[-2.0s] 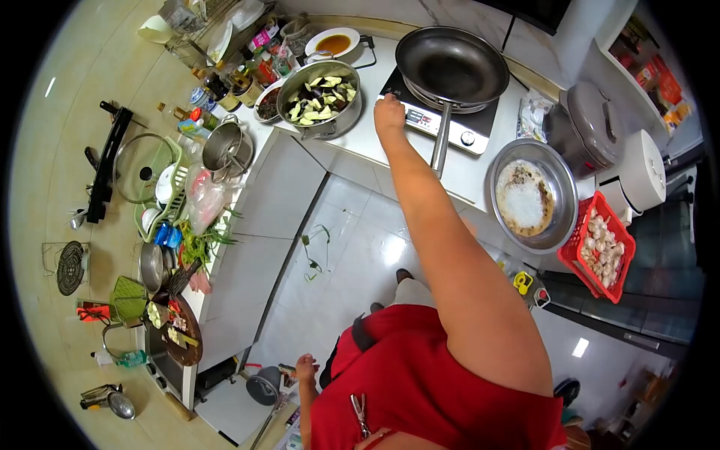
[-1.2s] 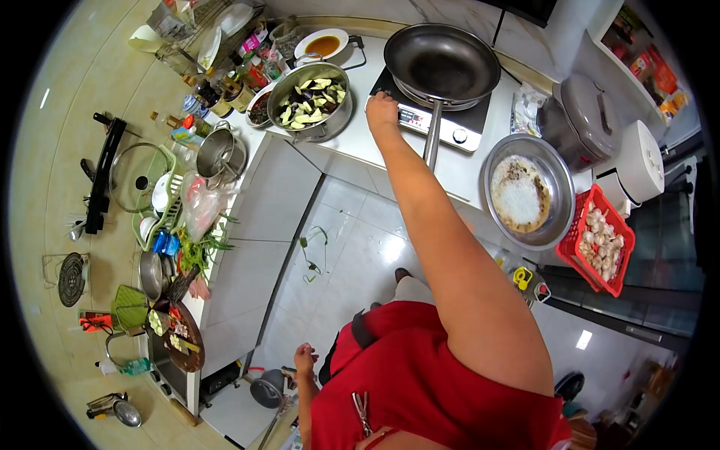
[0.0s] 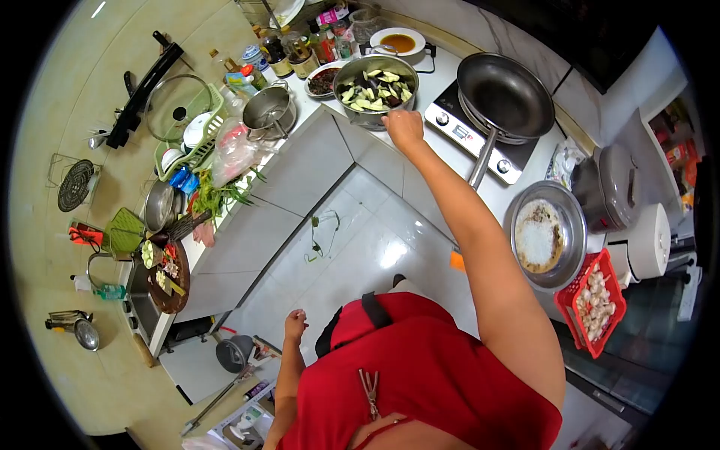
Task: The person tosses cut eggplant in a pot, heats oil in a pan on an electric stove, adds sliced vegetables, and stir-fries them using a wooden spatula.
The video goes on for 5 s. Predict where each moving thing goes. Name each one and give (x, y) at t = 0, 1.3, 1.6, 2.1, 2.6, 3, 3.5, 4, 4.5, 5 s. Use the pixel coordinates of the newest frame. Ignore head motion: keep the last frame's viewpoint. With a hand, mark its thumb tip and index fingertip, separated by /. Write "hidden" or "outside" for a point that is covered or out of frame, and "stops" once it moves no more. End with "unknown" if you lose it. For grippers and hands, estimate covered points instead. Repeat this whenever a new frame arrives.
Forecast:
cut eggplant pieces: (376, 90) (373, 97) (375, 100) (377, 102) (375, 94) (374, 85) (375, 80) (374, 92) (377, 100) (377, 105)
left hand: (303, 312)/(304, 311) (296, 166)/(298, 163) (348, 86)/(349, 77) (365, 80)/(363, 83) (372, 72)/(371, 67) (378, 66)/(381, 65) (376, 63)/(380, 62) (369, 86)/(367, 76) (373, 113)/(375, 84) (370, 84)/(376, 78)
right hand: (386, 120)/(393, 120) (364, 102)/(368, 85) (381, 78)/(377, 71) (382, 88)/(382, 83) (379, 79)/(384, 79) (379, 64)/(384, 74) (383, 61)/(381, 70) (380, 85)/(392, 80) unknown

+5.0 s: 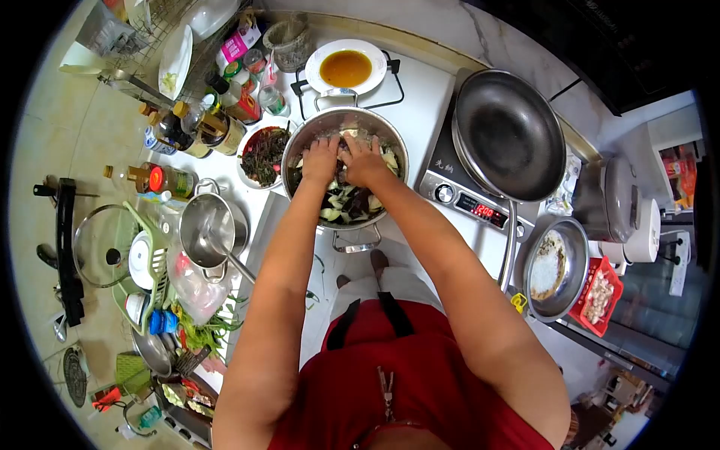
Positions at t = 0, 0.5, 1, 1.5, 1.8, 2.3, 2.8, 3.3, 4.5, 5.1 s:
dark frying pan with steel handle: (510, 135) (510, 135) (510, 135) (510, 135) (510, 135) (510, 135) (510, 135) (510, 135) (512, 130) (511, 155)
cut eggplant pieces: (347, 180) (346, 178) (349, 165) (350, 160) (353, 162) (354, 159) (346, 152) (342, 175) stops
left hand: (328, 153)/(333, 139) (331, 149)/(325, 138) (351, 210)/(336, 160) (358, 208)/(337, 161) (353, 219)/(337, 163) (347, 219)/(336, 167) (351, 229)/(337, 204) (287, 337)/(287, 327) (295, 399)/(293, 396) (306, 401)/(306, 395)
right hand: (342, 174)/(338, 147) (350, 134)/(346, 134) (352, 167)/(349, 164) (351, 176)/(347, 173) (354, 207)/(343, 166) (370, 220)/(344, 173) (353, 193)/(327, 173) (296, 244)/(295, 239) (496, 263)/(513, 248) (469, 315)/(489, 306)

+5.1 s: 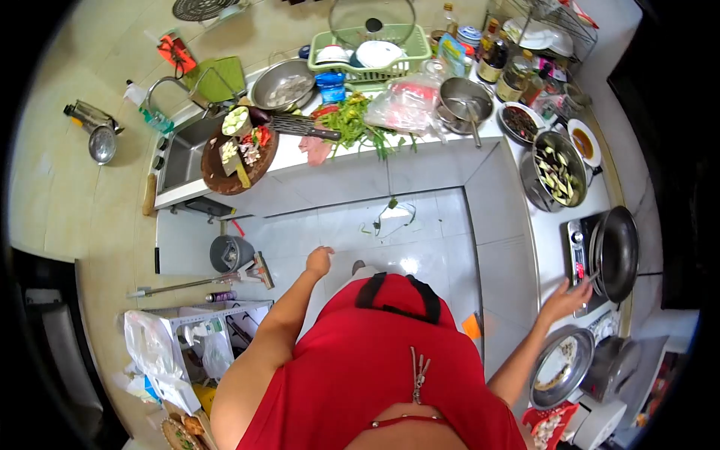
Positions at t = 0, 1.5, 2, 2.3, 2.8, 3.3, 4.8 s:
left hand: (326, 257)/(332, 253) (329, 255)/(330, 248) (344, 276)/(341, 269) (346, 294)/(343, 288) (339, 298)/(335, 292) (325, 246)/(327, 243) (391, 195)/(388, 194)
right hand: (571, 280)/(588, 278) (481, 338)/(492, 336) (562, 300)/(565, 298) (565, 290)/(561, 287) (521, 254)/(514, 242) (479, 219)/(484, 214) (585, 162)/(584, 164)

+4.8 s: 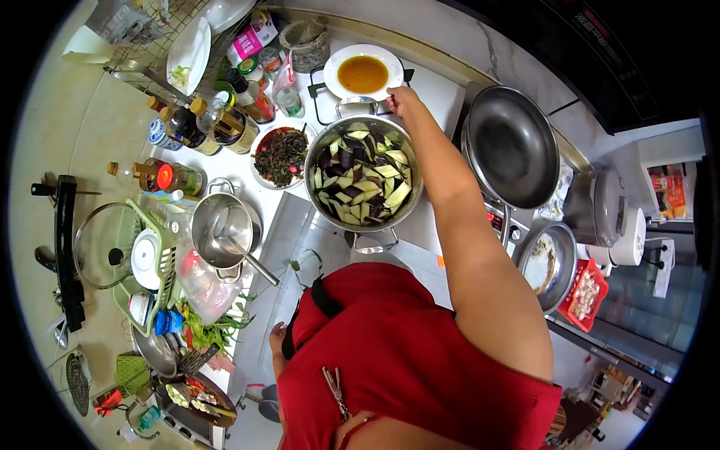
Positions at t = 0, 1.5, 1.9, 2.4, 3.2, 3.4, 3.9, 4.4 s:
dark frying pan with steel handle: (512, 146) (512, 146) (510, 147) (522, 148) (560, 151) (549, 155) (526, 155) (521, 156)
white shallow bowl of oil: (363, 74) (554, 270) (596, 269) (614, 262) (613, 272) (611, 273) (608, 265) (601, 255)
left hand: (285, 327)/(282, 324) (405, 307)/(405, 298) (522, 258)/(520, 258) (527, 275)/(520, 273) (524, 277)/(521, 265) (531, 279)/(527, 273) (519, 264)/(514, 261) (513, 258)/(506, 260)
right hand: (384, 89)/(386, 91) (556, 257)/(552, 256) (591, 265)/(587, 262) (605, 271)/(603, 268) (602, 282)/(600, 279) (600, 282)/(598, 279) (596, 274)/(594, 269) (592, 265)/(590, 260)

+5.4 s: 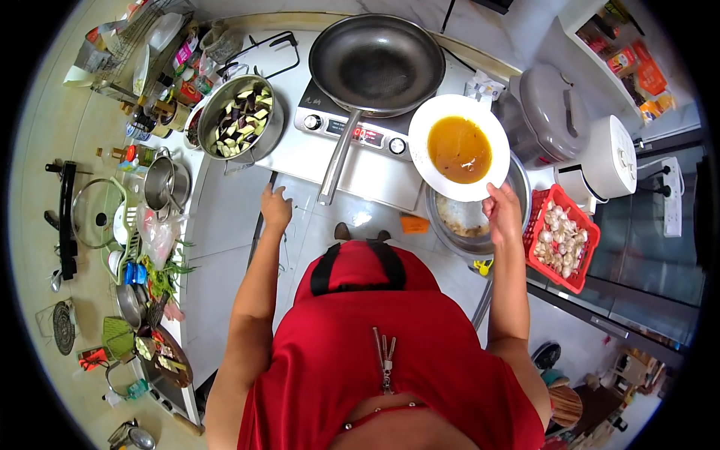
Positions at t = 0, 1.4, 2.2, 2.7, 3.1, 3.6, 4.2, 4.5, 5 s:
white shallow bowl of oil: (459, 147) (456, 160) (465, 153) (466, 151) (467, 150) (470, 150) (468, 150) (469, 149) (475, 146)
left hand: (286, 196)/(282, 190) (311, 135)/(300, 119) (316, 128)/(307, 115) (312, 127)/(307, 116) (311, 127)/(308, 117) (312, 128)/(308, 116) (309, 127)/(310, 114) (309, 126)/(305, 112) (334, 142)/(341, 158)

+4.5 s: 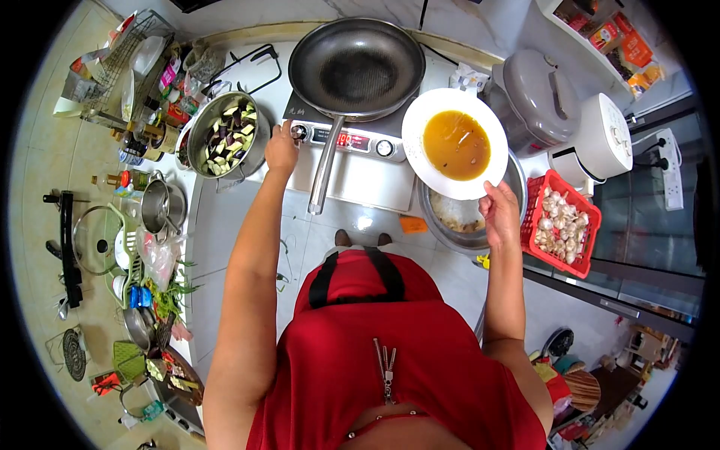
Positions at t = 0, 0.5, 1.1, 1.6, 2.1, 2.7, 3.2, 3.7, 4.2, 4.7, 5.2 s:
white shallow bowl of oil: (454, 144) (461, 140) (463, 137) (467, 137) (466, 132) (456, 121) (444, 106) (437, 103) (445, 99) stops
left hand: (294, 137)/(290, 123) (318, 150)/(328, 165) (340, 176)/(335, 174) (345, 173)/(340, 170) (347, 170)/(341, 170) (363, 178)/(354, 178) (352, 177)/(350, 175) (341, 177)/(346, 180) (342, 178)/(342, 168) (350, 177)/(351, 175) (359, 190)/(341, 159)
right hand: (487, 182)/(483, 176) (492, 177)/(489, 173) (493, 175)/(491, 171) (498, 176)/(494, 171) (496, 171)/(492, 166) (489, 158)/(485, 152) (479, 141)/(476, 137) (472, 135)/(473, 135) (478, 133)/(478, 130) stops

